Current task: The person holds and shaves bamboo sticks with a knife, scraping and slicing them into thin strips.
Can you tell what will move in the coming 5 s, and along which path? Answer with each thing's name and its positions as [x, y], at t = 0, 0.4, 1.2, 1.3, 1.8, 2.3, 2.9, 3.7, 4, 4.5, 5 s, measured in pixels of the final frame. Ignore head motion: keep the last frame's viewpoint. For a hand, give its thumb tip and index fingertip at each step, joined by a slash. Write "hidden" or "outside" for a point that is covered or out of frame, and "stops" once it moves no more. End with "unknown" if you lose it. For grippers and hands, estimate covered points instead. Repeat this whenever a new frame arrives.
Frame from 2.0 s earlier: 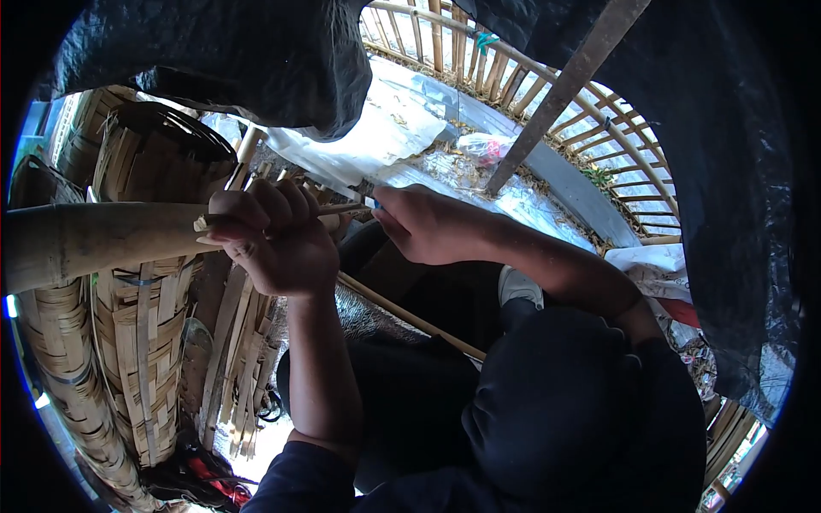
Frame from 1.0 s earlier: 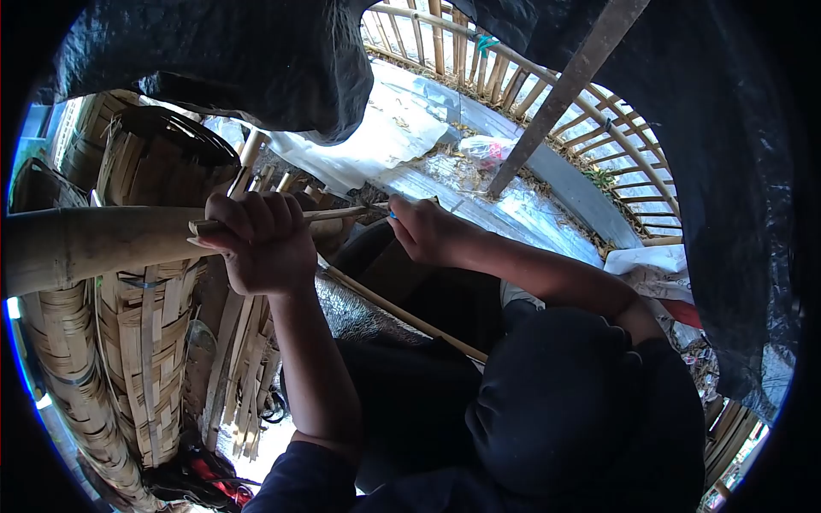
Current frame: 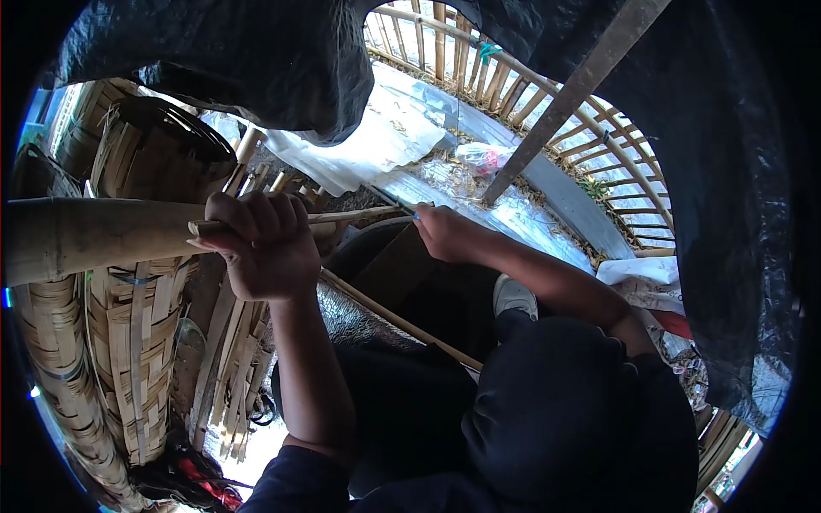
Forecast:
flat bamboo stick: [317, 218] [327, 219] [325, 217] [323, 218] [322, 217] [322, 214] [338, 222] [323, 216] [341, 216] [323, 219] [327, 217]
small knife with blue handle: [414, 214] [405, 216] [420, 210] [427, 212] [430, 206] [445, 191] [460, 209] stops
left hand: [191, 247]/[247, 232] [204, 248]/[260, 234] [200, 241]/[254, 233] [198, 244]/[252, 235] [198, 239]/[253, 235] [187, 235]/[245, 230] [220, 245]/[270, 239] [195, 209]/[237, 216] [214, 204]/[258, 211] [192, 217]/[240, 223] [180, 245]/[247, 217]
right hand: [418, 220]/[425, 218] [407, 228]/[415, 220] [424, 220]/[430, 216] [427, 221]/[432, 217] [435, 221]/[435, 210] [450, 198]/[451, 191] [468, 213]/[477, 217] stops

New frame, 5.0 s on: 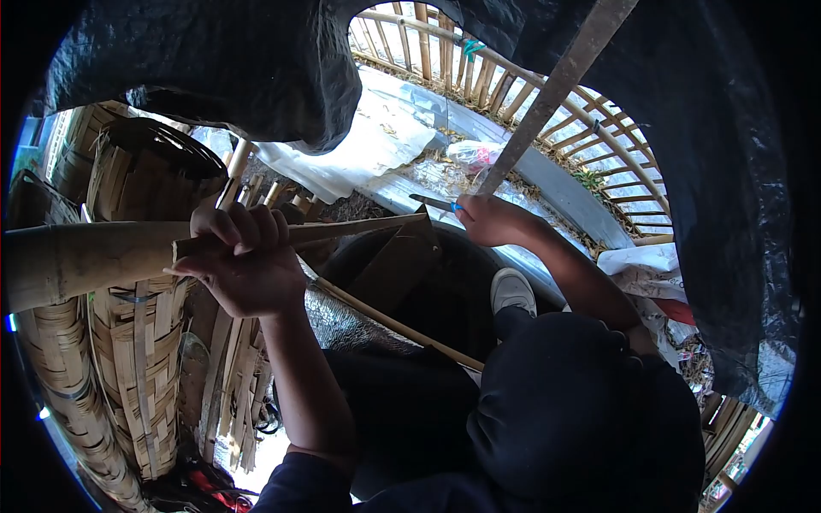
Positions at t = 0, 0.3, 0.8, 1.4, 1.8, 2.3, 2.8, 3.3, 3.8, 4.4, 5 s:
flat bamboo stick: [305, 232] [301, 235] [307, 234] [306, 233] [303, 230] [302, 225] [306, 219] [300, 223] [291, 224] [296, 225] [297, 228]
small knife with blue handle: [453, 206] [414, 216] [442, 227] [413, 220] [438, 219] [450, 212] [407, 206] [397, 220] [394, 218] [401, 221] [398, 213]
left hand: [169, 268]/[230, 237] [165, 272]/[231, 246] [173, 270]/[244, 247] [172, 260]/[244, 244] [167, 270]/[232, 234] [178, 271]/[229, 242] [172, 281]/[239, 244] [168, 281]/[231, 243] [160, 269]/[219, 239] [166, 276]/[228, 244] [168, 278]/[228, 246]
right hand: [460, 213]/[468, 215] [425, 224]/[431, 225] [442, 235]/[447, 233] [417, 229]/[421, 231] [445, 228]/[447, 226] [452, 215]/[458, 217] [411, 215]/[417, 216] [403, 237]/[409, 229] [403, 233]/[408, 228] [408, 236]/[414, 230] [402, 228]/[408, 221]

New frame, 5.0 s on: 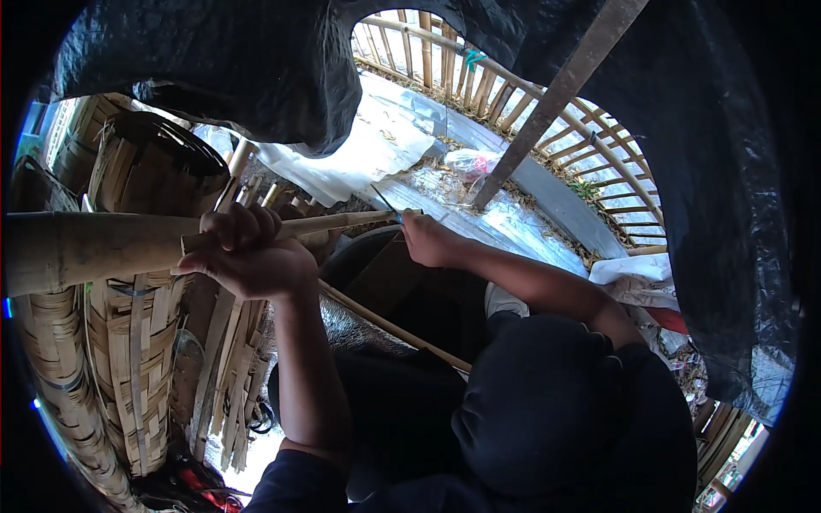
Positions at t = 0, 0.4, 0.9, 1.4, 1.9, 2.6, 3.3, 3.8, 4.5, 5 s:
flat bamboo stick: [304, 226] [314, 228] [298, 228] [312, 217] [302, 222] [308, 216] [302, 221] [305, 219] [290, 222] [210, 395]
small knife with blue handle: [398, 217] [406, 225] [384, 222] [396, 218] [406, 225] [407, 211] [406, 218] [405, 223] [408, 223] [345, 169]
left hand: [175, 268]/[235, 240] [187, 281]/[247, 240] [163, 264]/[214, 245] [175, 258]/[239, 227] [168, 260]/[229, 231] [166, 238]/[229, 233] [169, 250]/[230, 235] [174, 247]/[236, 237] [161, 240]/[213, 233] [114, 412]/[163, 398]
right hand: [401, 232]/[407, 225] [407, 237]/[414, 232] [391, 234]/[391, 225] [399, 238]/[406, 232] [407, 237]/[414, 237] [410, 216]/[415, 214] [411, 228]/[414, 224] [409, 233]/[415, 233] [406, 229]/[413, 230] [348, 192]/[380, 186]

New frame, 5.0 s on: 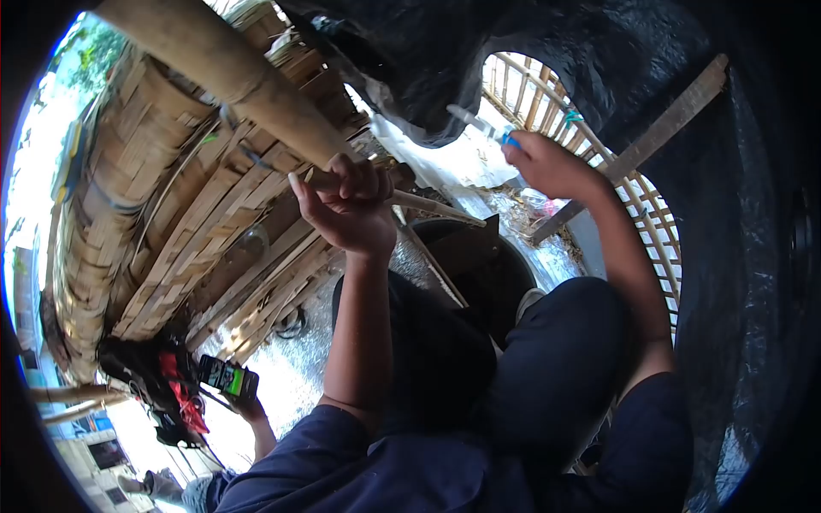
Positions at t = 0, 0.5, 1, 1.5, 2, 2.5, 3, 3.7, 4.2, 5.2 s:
flat bamboo stick: [400, 198] [313, 339] [393, 286] [429, 272] [420, 249] [426, 238] [474, 207] [413, 207] [421, 197] [403, 195]
small knife with blue handle: [504, 139] [442, 214] [487, 217] [504, 229] [517, 228] [522, 204] [480, 219] [421, 209] [432, 217] [421, 207]
left hand: [285, 181]/[345, 192] [198, 323]/[280, 318] [352, 258]/[388, 250] [436, 243]/[434, 264] [380, 195]/[399, 226] [385, 181]/[400, 210] [434, 132]/[444, 173] [324, 174]/[348, 195] [334, 151]/[350, 177] [315, 159]/[338, 179]
right hand: [504, 148]/[515, 156] [448, 224]/[468, 225] [492, 229]/[504, 220] [517, 249]/[525, 237] [531, 248]/[535, 238] [528, 225]/[543, 226] [478, 225]/[476, 228] [415, 220]/[418, 225] [440, 219]/[441, 222] [423, 215]/[428, 220]

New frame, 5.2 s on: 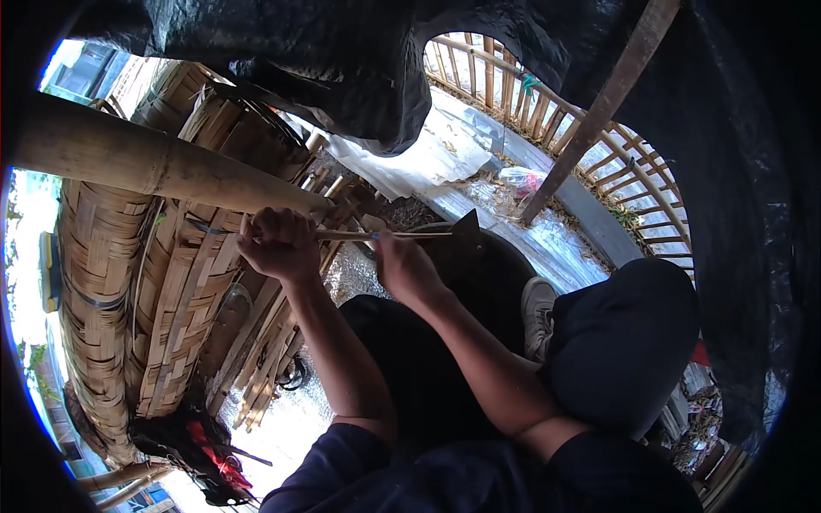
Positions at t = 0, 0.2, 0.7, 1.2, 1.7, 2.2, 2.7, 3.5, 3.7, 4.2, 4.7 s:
flat bamboo stick: [341, 235] [341, 235] [342, 234] [340, 234] [342, 233] [344, 228] [338, 223] [343, 221] [348, 226] [372, 210] [386, 230]
small knife with blue handle: [373, 236] [376, 234] [394, 233] [425, 239] [441, 245] [452, 253] [452, 248] [437, 220] [446, 225] [382, 210] [403, 220]
left hand: [237, 227]/[268, 239] [236, 224]/[266, 237] [240, 219]/[268, 235] [236, 219]/[264, 235] [241, 215]/[268, 232] [245, 205]/[275, 224] [240, 204]/[277, 210] [241, 203]/[268, 200] [265, 206]/[288, 200] [249, 202]/[287, 216] [295, 187]/[324, 210]
right hand: [377, 245]/[385, 247] [376, 239]/[384, 243] [396, 240]/[403, 239] [417, 241]/[424, 242] [436, 247]/[442, 253] [445, 255]/[450, 262] [449, 250]/[452, 258] [439, 217]/[438, 234] [446, 224]/[446, 240] [390, 212]/[395, 235] [409, 215]/[413, 234]

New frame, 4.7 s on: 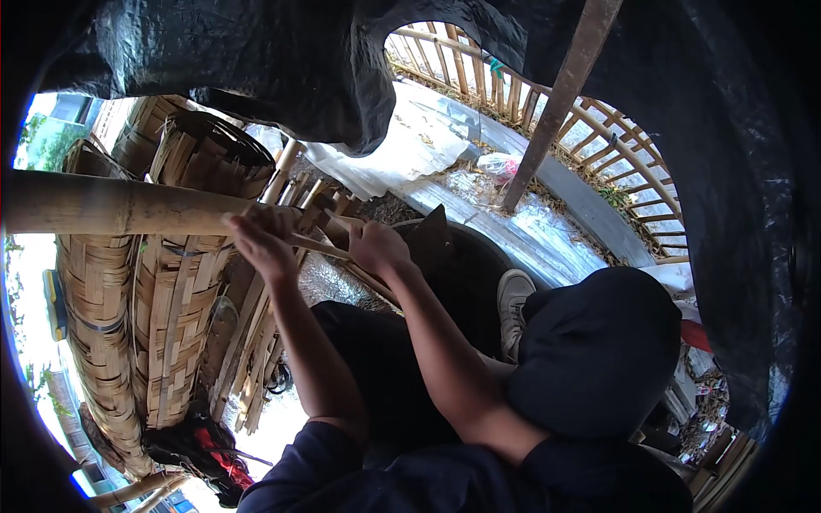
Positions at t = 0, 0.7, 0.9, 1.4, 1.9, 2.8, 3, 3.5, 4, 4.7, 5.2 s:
flat bamboo stick: [317, 246] [312, 237] [307, 242] [304, 242] [301, 242] [306, 228] [310, 225] [305, 218] [298, 232] [313, 228] [321, 227]
small knife with blue handle: [351, 228] [350, 231] [385, 240] [358, 240] [346, 243] [394, 214] [366, 221] [351, 219] [347, 234] [375, 233] [327, 236]
left hand: [225, 220]/[261, 233] [189, 245]/[231, 239] [187, 253]/[224, 245] [187, 248]/[223, 244] [187, 247]/[225, 244] [197, 233]/[237, 232] [207, 230]/[247, 228] [214, 216]/[252, 211] [208, 231]/[238, 235] stops
right hand: [354, 224]/[365, 241] [362, 225]/[368, 244] [395, 234]/[400, 250] [369, 232]/[375, 252] [361, 235]/[368, 255] [398, 201]/[418, 221] [366, 218]/[379, 231] [349, 216]/[359, 236] [345, 237]/[356, 245] [372, 233]/[380, 242] [331, 238]/[341, 249]

